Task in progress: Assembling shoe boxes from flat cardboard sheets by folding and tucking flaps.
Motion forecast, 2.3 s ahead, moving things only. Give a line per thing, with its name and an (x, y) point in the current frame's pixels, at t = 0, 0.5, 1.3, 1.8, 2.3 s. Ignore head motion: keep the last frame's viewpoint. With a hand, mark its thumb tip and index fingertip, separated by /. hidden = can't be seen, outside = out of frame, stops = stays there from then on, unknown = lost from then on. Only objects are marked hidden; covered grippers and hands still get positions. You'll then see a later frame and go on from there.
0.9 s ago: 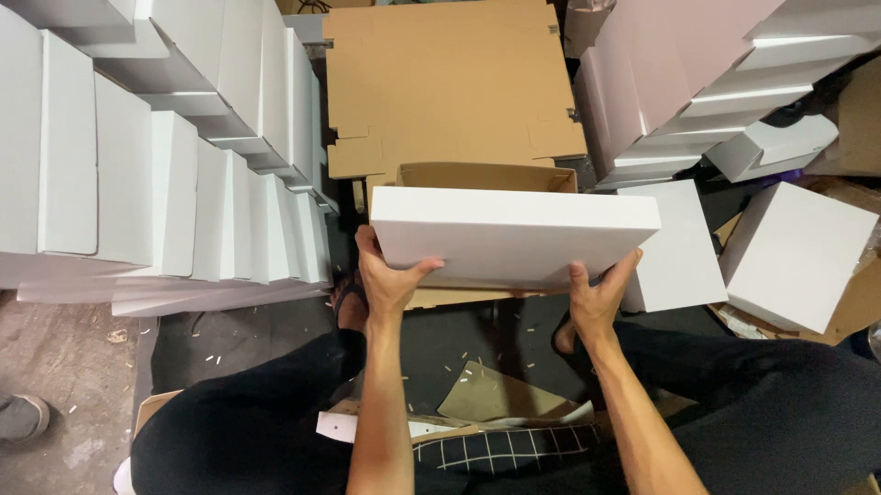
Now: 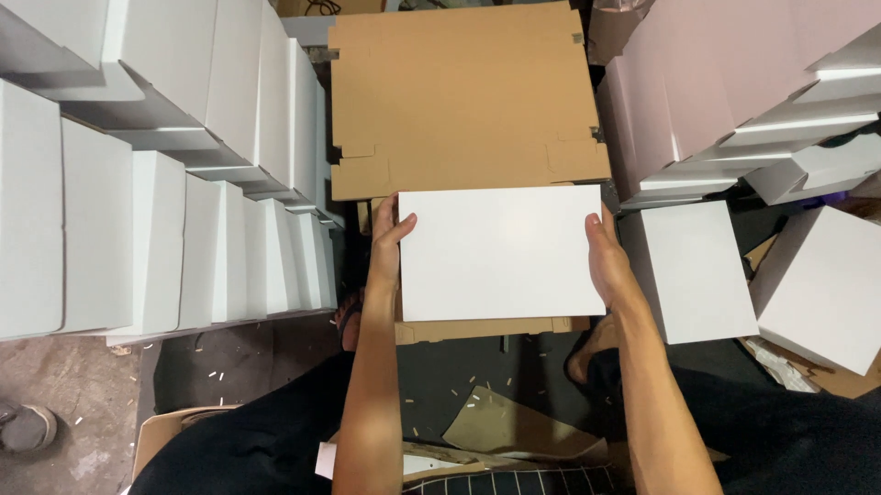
white shoe box: (501, 254) (519, 274) (785, 303) (730, 268) (722, 253)
left hand: (418, 215)/(403, 189) (433, 221)/(417, 204) (434, 307)/(435, 287) (462, 401)/(465, 382) (457, 406)/(463, 386)
right hand: (592, 213)/(593, 195) (626, 233)/(623, 219) (858, 391)/(806, 362) (791, 337)/(757, 328) (769, 315)/(759, 331)

